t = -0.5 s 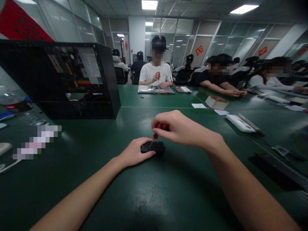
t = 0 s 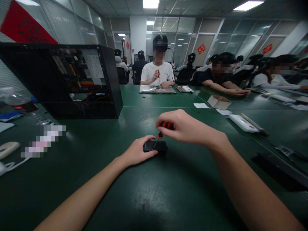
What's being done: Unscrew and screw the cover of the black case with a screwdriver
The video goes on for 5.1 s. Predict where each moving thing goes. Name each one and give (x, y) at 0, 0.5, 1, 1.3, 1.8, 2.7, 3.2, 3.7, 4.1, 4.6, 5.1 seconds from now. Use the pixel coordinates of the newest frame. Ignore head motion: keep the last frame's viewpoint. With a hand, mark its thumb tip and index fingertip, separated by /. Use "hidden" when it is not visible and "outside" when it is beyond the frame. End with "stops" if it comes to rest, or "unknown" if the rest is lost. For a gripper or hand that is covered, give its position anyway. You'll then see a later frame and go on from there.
orange and black screwdriver: (162, 131) (159, 131) (152, 139) (144, 147) (155, 147) (180, 146) (198, 145) (190, 148) (184, 149) (182, 145) (181, 147)
left hand: (157, 153)/(157, 139) (157, 153)/(157, 140) (156, 154)/(156, 141) (156, 154)/(155, 143) (156, 152)/(156, 144) (157, 153)/(157, 144) (158, 151)/(156, 143) (158, 152)/(157, 144) (158, 151)/(157, 142) (157, 152)/(157, 144) (155, 145)/(154, 139)
right hand: (162, 130)/(159, 132) (161, 130)/(158, 133) (156, 132)/(156, 134) (158, 137)/(147, 134) (154, 138)/(152, 139) (164, 136)/(173, 138) (188, 134)/(193, 143) (178, 139)/(184, 148) (170, 150)/(174, 152) (167, 147)/(165, 144) (169, 149)/(165, 146)

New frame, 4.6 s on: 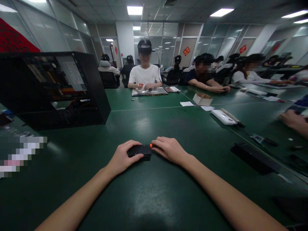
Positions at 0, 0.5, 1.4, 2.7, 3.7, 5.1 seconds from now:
orange and black screwdriver: (154, 146) (154, 147) (142, 150) (142, 150) (136, 150) (131, 162)
black case with green circuit board: (140, 155) (140, 155) (136, 154) (216, 132) (216, 132) (212, 130)
flat black case cover: (140, 150) (135, 146) (126, 136) (138, 149) (213, 123) (211, 126)
left hand: (142, 155)/(142, 147) (139, 148)/(139, 142) (128, 135)/(127, 137) (143, 145)/(143, 145) (143, 146)/(143, 147) (141, 146)/(143, 148)
right hand: (153, 149)/(151, 146) (154, 150)/(151, 147) (142, 157)/(141, 144) (161, 132)/(157, 130) (219, 124)/(221, 123) (220, 128)/(219, 125)

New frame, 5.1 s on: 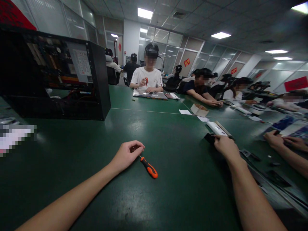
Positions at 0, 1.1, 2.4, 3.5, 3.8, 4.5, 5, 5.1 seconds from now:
orange and black screwdriver: (147, 165) (148, 153) (166, 135) (169, 139) (168, 139) (170, 138) (171, 143) (169, 144)
black case with green circuit board: (212, 141) (220, 143) stops
flat black case cover: (213, 137) (220, 141) stops
black case with green circuit board: hidden (223, 166) (148, 163) (148, 163) (149, 163) (148, 160) stops
flat black case cover: hidden (225, 162) (148, 158) (149, 159) (149, 158) stops
left hand: (144, 148)/(145, 150) (144, 150)/(151, 146) (150, 165)/(154, 155) (150, 165)/(154, 154) (150, 165)/(155, 154) (148, 163)/(150, 153) stops
right hand: (216, 139)/(214, 136) (218, 165)/(218, 155) (155, 132)/(162, 134) (156, 134)/(160, 135) (156, 133)/(160, 135) (156, 135)/(161, 136) (152, 140)/(155, 141) (154, 141)/(153, 142)

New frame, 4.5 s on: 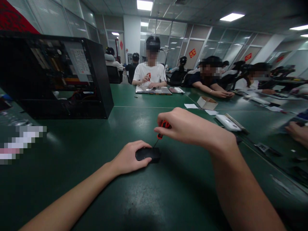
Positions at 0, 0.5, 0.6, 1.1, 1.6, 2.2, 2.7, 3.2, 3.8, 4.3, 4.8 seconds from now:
orange and black screwdriver: (161, 132) (155, 137) (155, 137) (147, 140) (149, 140) (184, 136) (181, 138) (175, 141) (175, 137) (170, 142) (165, 145)
right hand: (156, 131)/(162, 131) (152, 136)/(155, 137) (153, 137)/(153, 138) (147, 147)/(142, 152) (143, 145)/(144, 145) (186, 128)/(191, 140) (180, 126)/(184, 138) (171, 131)/(175, 140) (173, 128)/(174, 133) (168, 132)/(170, 139) (162, 135)/(168, 143)

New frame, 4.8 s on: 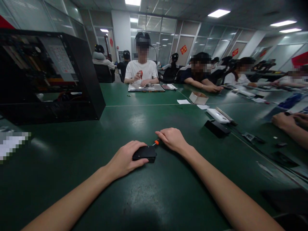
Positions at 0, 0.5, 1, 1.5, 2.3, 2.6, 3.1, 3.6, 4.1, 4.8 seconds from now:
orange and black screwdriver: (158, 141) (156, 140) (153, 141) (156, 141) (159, 137) (148, 140) (145, 158) stops
black case with green circuit board: (144, 157) (143, 156) (140, 155) (142, 154) (140, 152) (140, 152) (162, 164) (204, 162) (244, 160) (244, 160)
flat black case cover: (144, 152) (142, 151) (139, 149) (141, 149) (131, 137) (121, 131) (128, 145) (126, 156) (134, 155) (246, 149)
left hand: (148, 159)/(148, 148) (146, 159)/(147, 145) (142, 156)/(142, 146) (142, 155)/(144, 144) (136, 138)/(137, 135) (126, 129)/(128, 136) (140, 146)/(141, 135) (142, 155)/(147, 142) (145, 158)/(149, 144) (147, 155)/(149, 144)
right hand: (155, 132)/(161, 139) (154, 145)/(159, 140) (152, 145)/(150, 142) (154, 143)/(152, 141) (158, 139)/(154, 138) (148, 145)/(146, 140) (162, 168)/(158, 148) unknown

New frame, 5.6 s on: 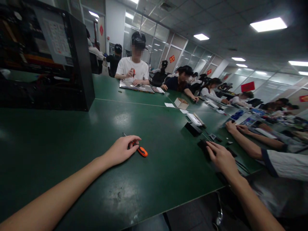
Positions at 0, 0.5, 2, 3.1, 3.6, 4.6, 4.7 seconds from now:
orange and black screwdriver: (138, 148) (137, 145) (145, 122) (153, 123) (149, 122) (146, 121) (146, 121)
black case with green circuit board: (193, 130) (193, 131) (135, 151) (136, 149) stops
flat black case cover: (194, 127) (194, 129) (135, 146) (137, 145) stops
left hand: (138, 145)/(142, 141) (135, 146)/(137, 145) (138, 150)/(141, 143) (138, 154)/(142, 143) stops
right hand: (208, 148)/(205, 143) (196, 129)/(199, 131) (140, 122)/(144, 124) (148, 123)/(153, 127) (140, 120)/(148, 119) (137, 116)/(143, 115) (137, 116)/(143, 115)

